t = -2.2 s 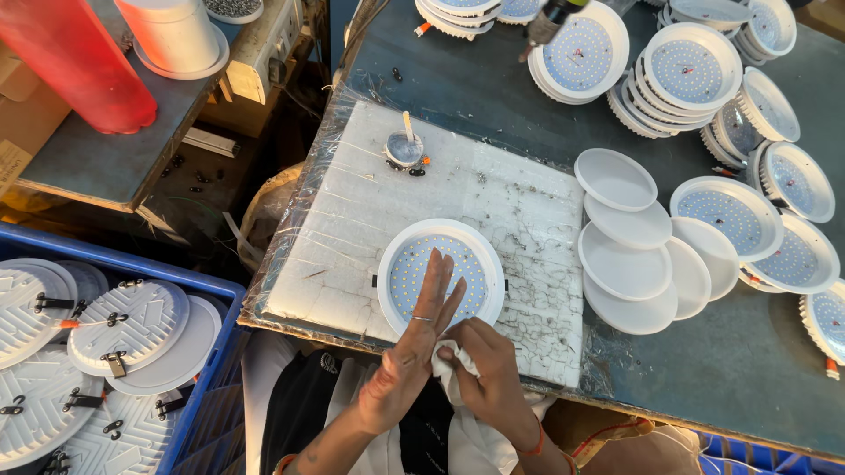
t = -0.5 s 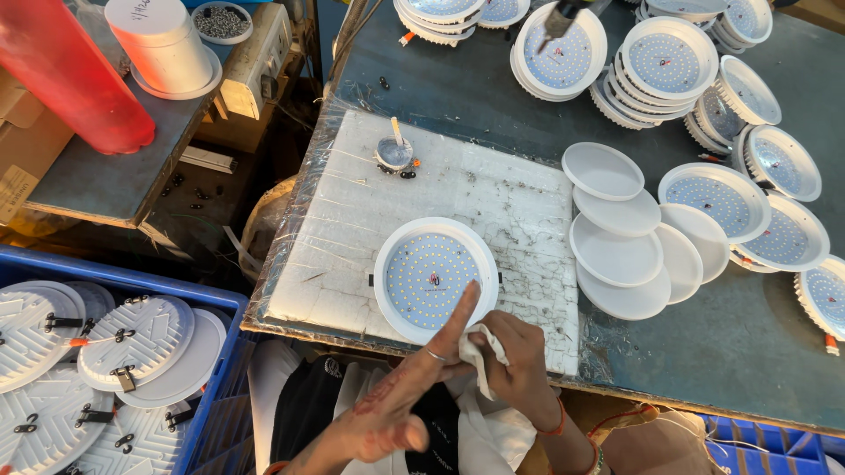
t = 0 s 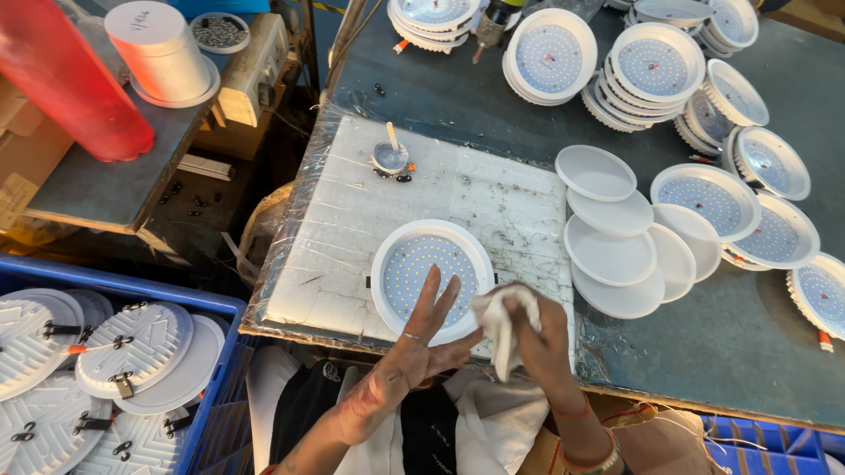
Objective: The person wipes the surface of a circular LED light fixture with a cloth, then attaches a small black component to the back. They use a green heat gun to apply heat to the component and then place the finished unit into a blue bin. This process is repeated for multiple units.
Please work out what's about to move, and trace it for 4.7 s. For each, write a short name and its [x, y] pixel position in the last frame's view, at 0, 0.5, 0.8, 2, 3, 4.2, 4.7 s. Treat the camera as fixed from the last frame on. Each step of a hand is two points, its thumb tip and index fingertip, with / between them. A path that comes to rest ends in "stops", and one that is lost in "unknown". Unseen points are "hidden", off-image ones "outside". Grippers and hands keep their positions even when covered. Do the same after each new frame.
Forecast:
white wiping cloth: [503, 321] [456, 354] [469, 356] [475, 316] [488, 334] [692, 334] [692, 334]
left hand: [363, 377]/[437, 272] [394, 395]/[444, 278] [446, 427]/[460, 291] [478, 458]/[470, 314] [478, 312]/[493, 294] [360, 252]/[346, 231] [353, 254]/[352, 240]
right hand: [506, 300]/[485, 300] [459, 345]/[453, 331] [474, 333]/[467, 315] [478, 308]/[477, 307] [492, 308]/[478, 311] [625, 283]/[653, 266] [567, 191]/[566, 182]

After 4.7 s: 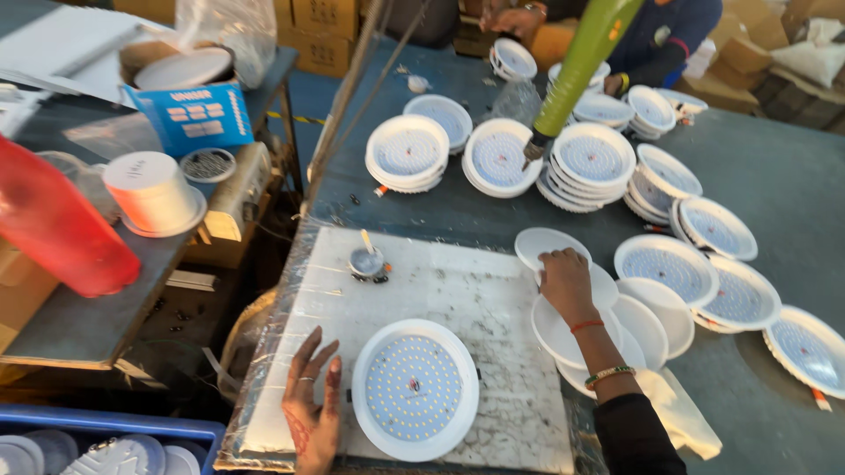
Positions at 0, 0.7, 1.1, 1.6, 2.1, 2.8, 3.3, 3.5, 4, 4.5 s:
round white diffuser cover: [586, 285] [579, 375] [582, 401] [511, 397] [485, 340] [431, 380] [435, 391] [449, 411] [436, 378] [431, 381]
left hand: [336, 362]/[336, 346] [347, 361]/[349, 348] [360, 340]/[348, 317] [392, 324]/[392, 293] [401, 347]/[396, 324] [414, 403]/[381, 339] [419, 422]/[368, 344] [440, 455]/[387, 351] [414, 425]/[403, 316] [400, 443]/[416, 340]
right hand: [541, 270]/[539, 261] [636, 363]/[648, 357] [624, 392]/[619, 384] [530, 361]/[520, 359] [503, 294]/[498, 293] [491, 366]/[474, 341] [476, 410]/[487, 361] [485, 442]/[500, 384] [463, 422]/[482, 369] [449, 440]/[487, 372]

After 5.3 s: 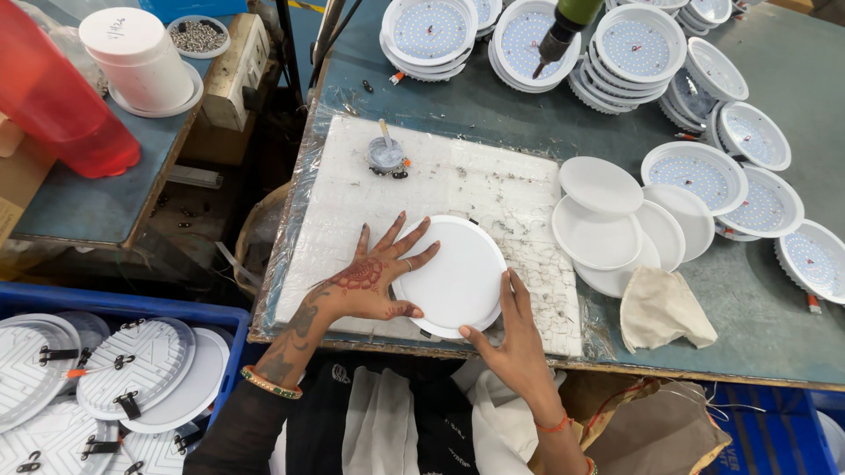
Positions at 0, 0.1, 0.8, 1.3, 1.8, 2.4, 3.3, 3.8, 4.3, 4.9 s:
round white LED light housing: [446, 277] [448, 277] [480, 261] [525, 251] [525, 261] [526, 276] [571, 233] [533, 235] [507, 232] [511, 250]
round white diffuser cover: [446, 274] [447, 275] [445, 281] [455, 276] [460, 286] [471, 306] hidden hidden hidden hidden
left hand: [423, 327]/[437, 249] [427, 321]/[435, 248] [434, 270]/[402, 209] [436, 272]/[417, 235] [458, 277]/[433, 247] [480, 304]/[459, 263] [468, 330]/[497, 295] [453, 346]/[486, 316] [462, 342]/[489, 311] [455, 338]/[502, 303]
right hand: [461, 328]/[507, 273] [459, 327]/[510, 271] [467, 314]/[500, 277] [483, 299]/[507, 262] [491, 294]/[509, 258] [489, 306]/[509, 275] [514, 298]/[504, 303] [491, 313]/[488, 317] [490, 333]/[488, 297] [504, 303]/[512, 316]

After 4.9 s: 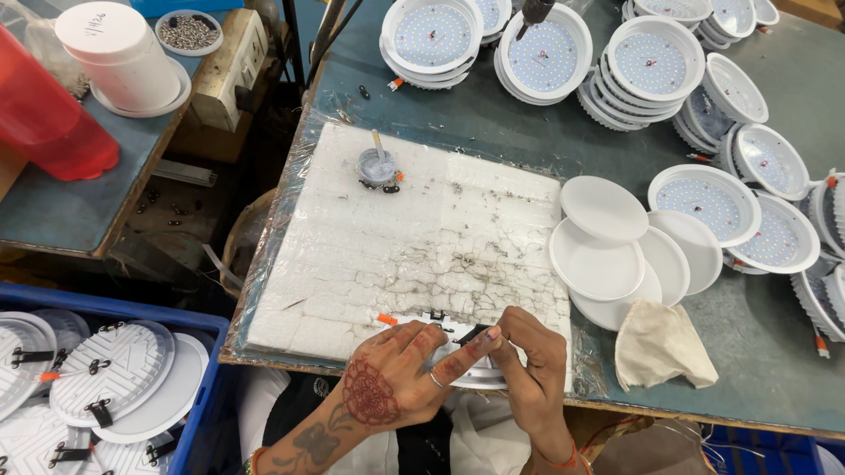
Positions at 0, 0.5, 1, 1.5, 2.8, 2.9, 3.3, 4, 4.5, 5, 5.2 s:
round white LED light housing: [462, 352] [458, 354] [463, 355] [462, 359] [452, 344] [452, 343] [455, 338] [454, 331] [451, 327] stops
left hand: [437, 366]/[486, 337] [437, 364]/[481, 339] [451, 368]/[498, 349] [455, 371]/[496, 360] [446, 367]/[466, 335] [450, 362]/[468, 332] [459, 356]/[472, 325] [468, 352]/[472, 314] [464, 348]/[471, 311] stops
right hand: [490, 334]/[498, 347] [488, 337]/[493, 348] [471, 377]/[489, 335] [474, 376]/[488, 336] [531, 281]/[528, 270] [523, 250]/[521, 243] [492, 242]/[493, 242] [512, 223]/[506, 214] [498, 230]/[493, 222] [509, 196]/[505, 182] [506, 186]/[506, 167]

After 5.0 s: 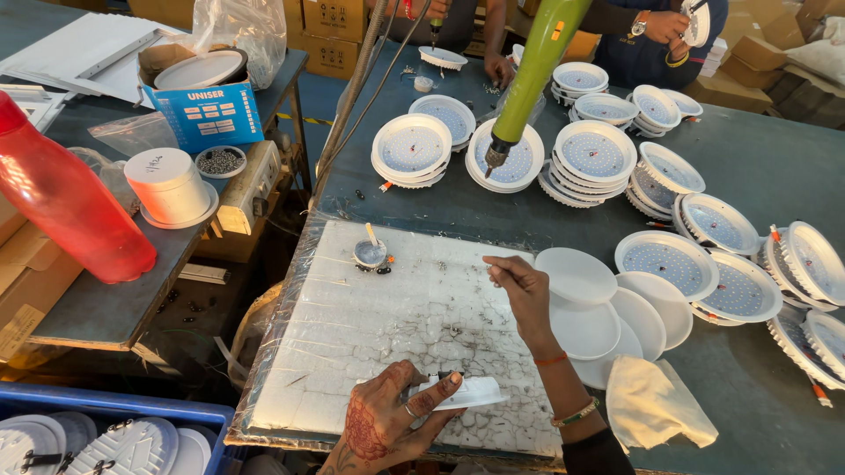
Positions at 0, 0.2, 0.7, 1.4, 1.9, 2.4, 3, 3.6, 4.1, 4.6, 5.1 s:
round white LED light housing: [444, 393] [442, 392] [444, 390] [443, 387] [445, 391] [443, 385] [447, 376] [461, 408] [468, 408] [464, 401] [470, 401]
green electric screwdriver: [533, 69] [533, 69] [533, 69] [533, 69] [537, 60] [523, 74] [614, 169] [596, 361] [590, 352] [435, 339] [451, 364]
left hand: [457, 417]/[460, 374] [458, 418]/[460, 375] [464, 415]/[462, 372] [464, 412]/[464, 369] [464, 416]/[464, 371] [467, 408]/[468, 363] [472, 397]/[472, 355] [469, 426]/[492, 398] [481, 422]/[500, 393] [493, 421]/[508, 387] [503, 414]/[522, 383]
right hand: [492, 269]/[487, 257] [489, 261]/[486, 245] [483, 207]/[485, 192] [478, 194]/[476, 178] [474, 216]/[471, 201] [533, 110]/[515, 94] [720, 192]/[593, 202] [819, 379]/[659, 355] [830, 363]/[663, 358] [669, 371]/[647, 374] [690, 403]/[673, 396]

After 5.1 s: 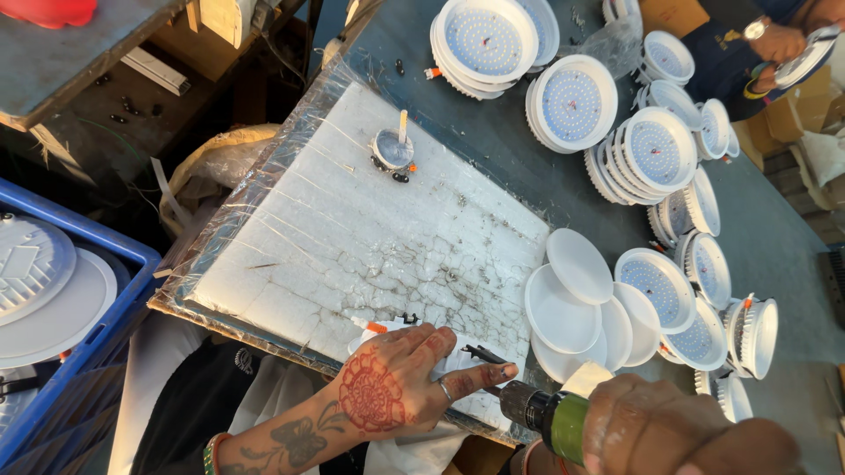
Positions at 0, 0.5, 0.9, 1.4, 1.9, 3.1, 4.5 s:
round white LED light housing: [442, 356] [437, 325] [409, 310] [419, 340] [423, 351] [395, 349] [415, 337]
round white diffuser cover: hidden hidden [416, 323] [410, 351] hidden hidden hidden
green electric screwdriver: [627, 442] [797, 356] outside stops
left hand: [472, 383]/[506, 363] [464, 361]/[498, 321] [416, 320]/[355, 230] [408, 362]/[368, 270] [412, 378]/[426, 320] [420, 385]/[451, 373] [427, 370]/[452, 327]
right hand: outside/[694, 463] [831, 394]/[671, 331] [583, 328]/[596, 277] [433, 358]/[459, 326] [446, 380]/[453, 331] [457, 360]/[435, 352] [501, 319]/[493, 285]

